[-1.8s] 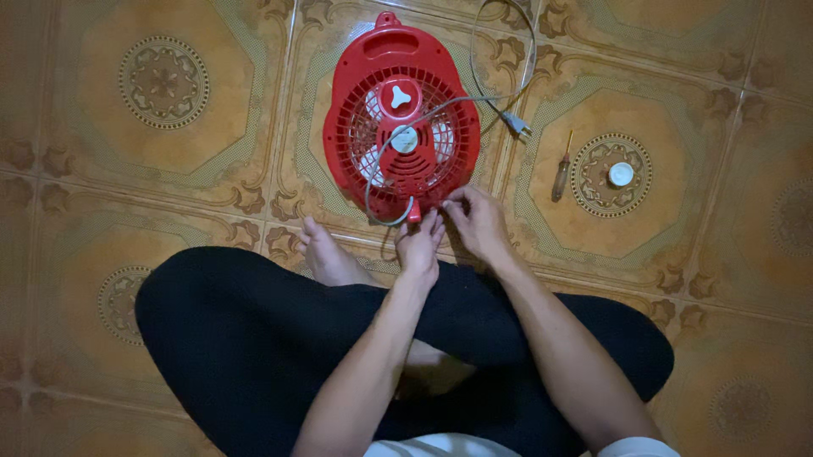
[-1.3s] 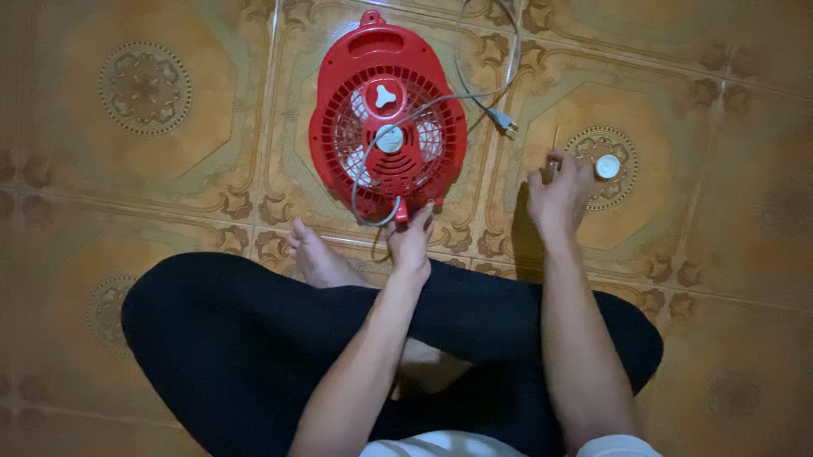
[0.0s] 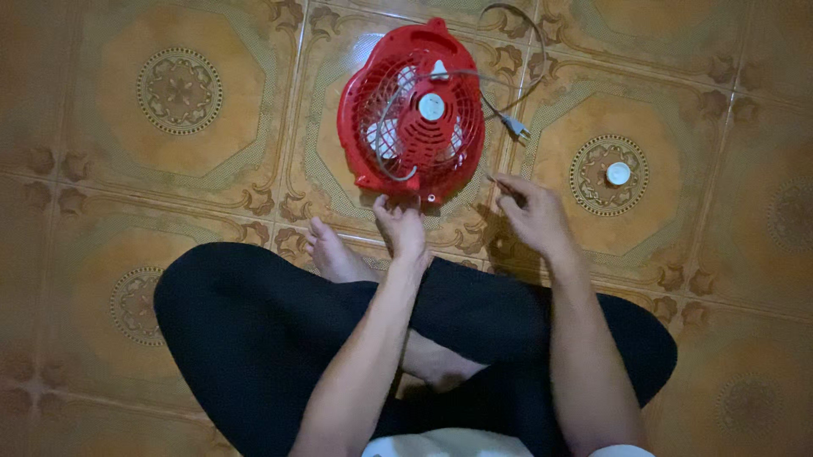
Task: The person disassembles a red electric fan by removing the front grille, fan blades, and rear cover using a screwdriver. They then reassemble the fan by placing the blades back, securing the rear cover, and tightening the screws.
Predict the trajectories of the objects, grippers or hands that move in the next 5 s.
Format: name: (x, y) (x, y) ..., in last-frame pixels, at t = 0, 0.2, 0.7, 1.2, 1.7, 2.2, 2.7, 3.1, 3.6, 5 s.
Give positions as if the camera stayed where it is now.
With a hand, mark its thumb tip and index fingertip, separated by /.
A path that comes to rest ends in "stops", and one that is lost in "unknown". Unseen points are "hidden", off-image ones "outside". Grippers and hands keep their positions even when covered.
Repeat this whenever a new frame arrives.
red electric fan: (412, 114) (412, 111) (416, 114) (421, 122) (428, 122) (430, 122) (431, 121) stops
screwdriver with brown handle: (511, 194) (480, 194) (484, 201) (476, 201) (466, 201) (466, 195) (474, 204) (472, 197) (473, 205) hidden
left hand: (414, 199)/(390, 189) (417, 203)/(395, 188) (426, 197)/(417, 187) (430, 203)/(422, 194) (435, 221)/(424, 200) (437, 219)/(427, 200) (437, 216)/(429, 197) (447, 204)/(432, 195) (441, 209)/(422, 200) (441, 211)/(442, 202)
right hand: (500, 195)/(497, 175) (488, 203)/(482, 187) (475, 208)/(474, 194) (470, 214)/(477, 195) (452, 212)/(462, 199) (455, 202)/(465, 184) (451, 213)/(479, 205) (452, 206)/(471, 188) (447, 212)/(478, 206) (454, 208)/(460, 187)

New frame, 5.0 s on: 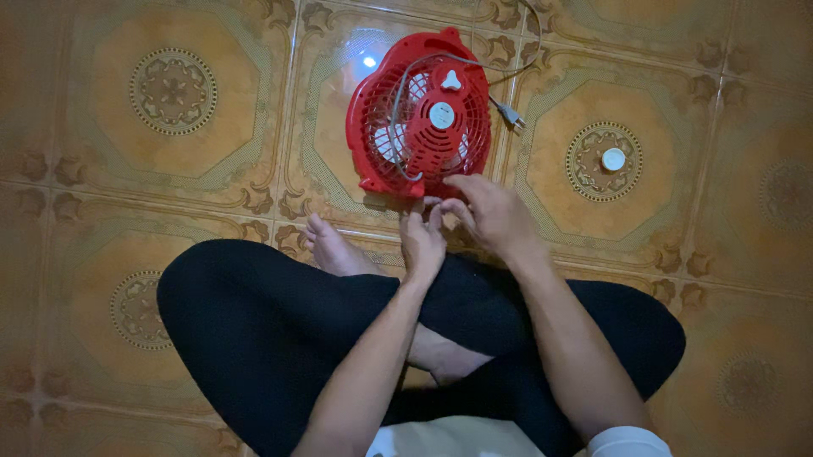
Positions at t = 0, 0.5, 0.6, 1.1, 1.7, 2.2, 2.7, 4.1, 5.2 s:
left hand: (435, 210)/(436, 200) (435, 209)/(411, 202) (436, 208)/(411, 201) (434, 208)/(413, 202) (429, 210)/(419, 197) stops
right hand: (448, 205)/(453, 184) (439, 205)/(469, 200) (442, 200)/(464, 192) (455, 201)/(474, 193) (477, 205)/(468, 194) (477, 199)/(476, 184) (467, 196)/(475, 195) (470, 212)/(479, 200) (474, 205)/(482, 200)

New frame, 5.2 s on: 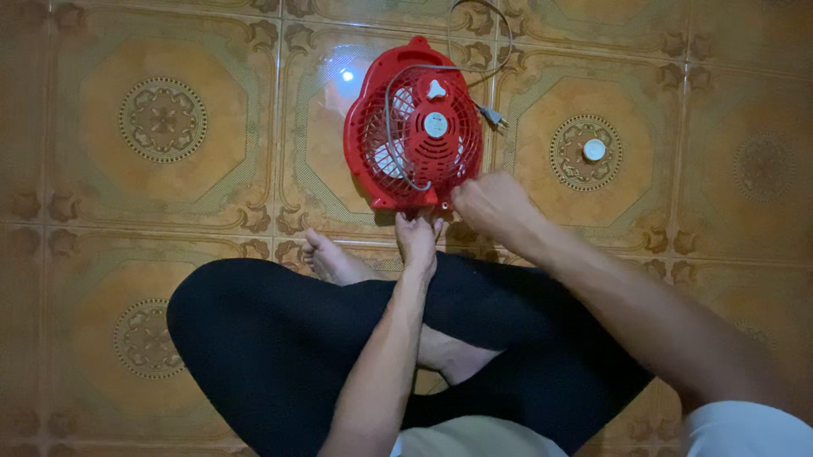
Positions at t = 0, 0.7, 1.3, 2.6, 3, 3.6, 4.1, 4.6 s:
red electric fan: (414, 127) (413, 127) (414, 125) (413, 126) (404, 131) (427, 119) (438, 108) (438, 108)
screwdriver with brown handle: hidden hidden hidden (464, 199) (502, 192) (522, 192) stops
left hand: (425, 216)/(411, 203) (426, 214)/(415, 202) (426, 218)/(410, 202) (417, 206)/(402, 193) (378, 200)/(353, 188) (413, 195)/(390, 187) (576, 181)/(577, 171) (590, 179)/(589, 168)
right hand: (464, 205)/(471, 200) (459, 203)/(465, 205) (457, 209)/(465, 212) (473, 200)/(473, 197) (503, 191)/(508, 187) (562, 167)/(559, 162) (600, 178)/(601, 171) (594, 176)/(599, 173)

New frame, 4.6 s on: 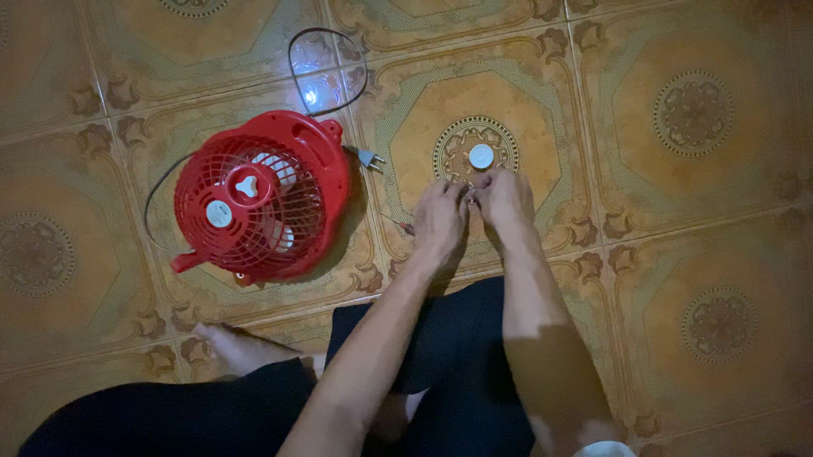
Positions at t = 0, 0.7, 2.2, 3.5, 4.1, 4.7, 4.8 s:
red electric fan: (263, 197) (263, 197) (253, 231) (262, 227) (267, 222) stops
screwdriver with brown handle: (406, 228) (406, 228) (406, 228) (390, 223) (343, 272) (327, 272) (329, 271)
left hand: (466, 198)/(464, 186) (396, 233)/(388, 221) (334, 271)/(334, 266) (331, 273)/(320, 269) (329, 274)/(306, 274) stops
right hand: (476, 190)/(481, 184) (475, 192)/(480, 184) (327, 275)/(324, 264) (389, 227)/(393, 216) (336, 282)/(335, 266) (326, 284)/(326, 265) (327, 282)/(329, 264)

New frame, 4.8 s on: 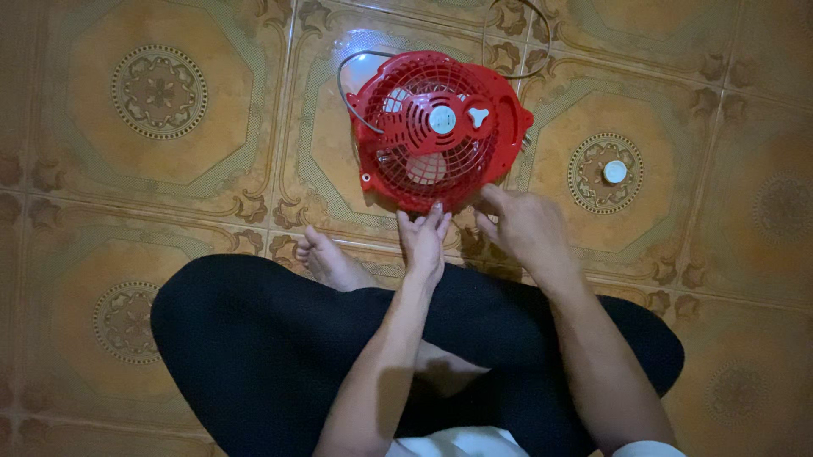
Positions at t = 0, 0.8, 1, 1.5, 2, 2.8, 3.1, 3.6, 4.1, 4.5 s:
left hand: (438, 209)/(405, 201) (440, 209)/(410, 196) (441, 209)/(419, 197) (438, 213)/(414, 198) (437, 212)/(412, 196) (422, 209)/(425, 200) (432, 214)/(412, 196) (410, 197)/(398, 198) (439, 196)/(428, 187) (442, 200)/(420, 183)
right hand: (475, 216)/(482, 200) (469, 206)/(475, 201) (461, 205)/(462, 193) (457, 203)/(465, 199) (451, 215)/(462, 207) (440, 216)/(444, 208) (450, 216)/(458, 218) (462, 203)/(467, 195) (480, 187)/(483, 182) (498, 199)/(503, 187)

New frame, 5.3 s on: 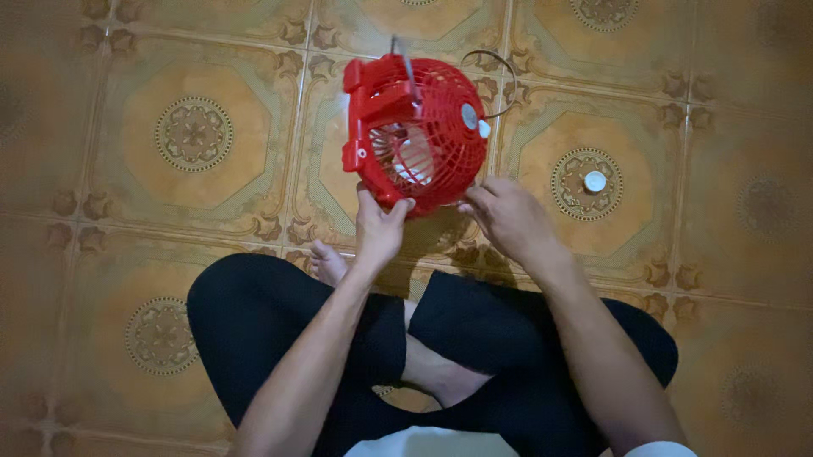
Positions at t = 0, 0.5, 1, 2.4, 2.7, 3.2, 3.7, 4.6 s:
right hand: (463, 211)/(471, 200) (462, 219)/(471, 207) (458, 221)/(471, 210) (453, 213)/(466, 216) (457, 221)/(466, 205) (451, 218)/(459, 220) (450, 219)/(457, 209) (446, 218)/(455, 206)

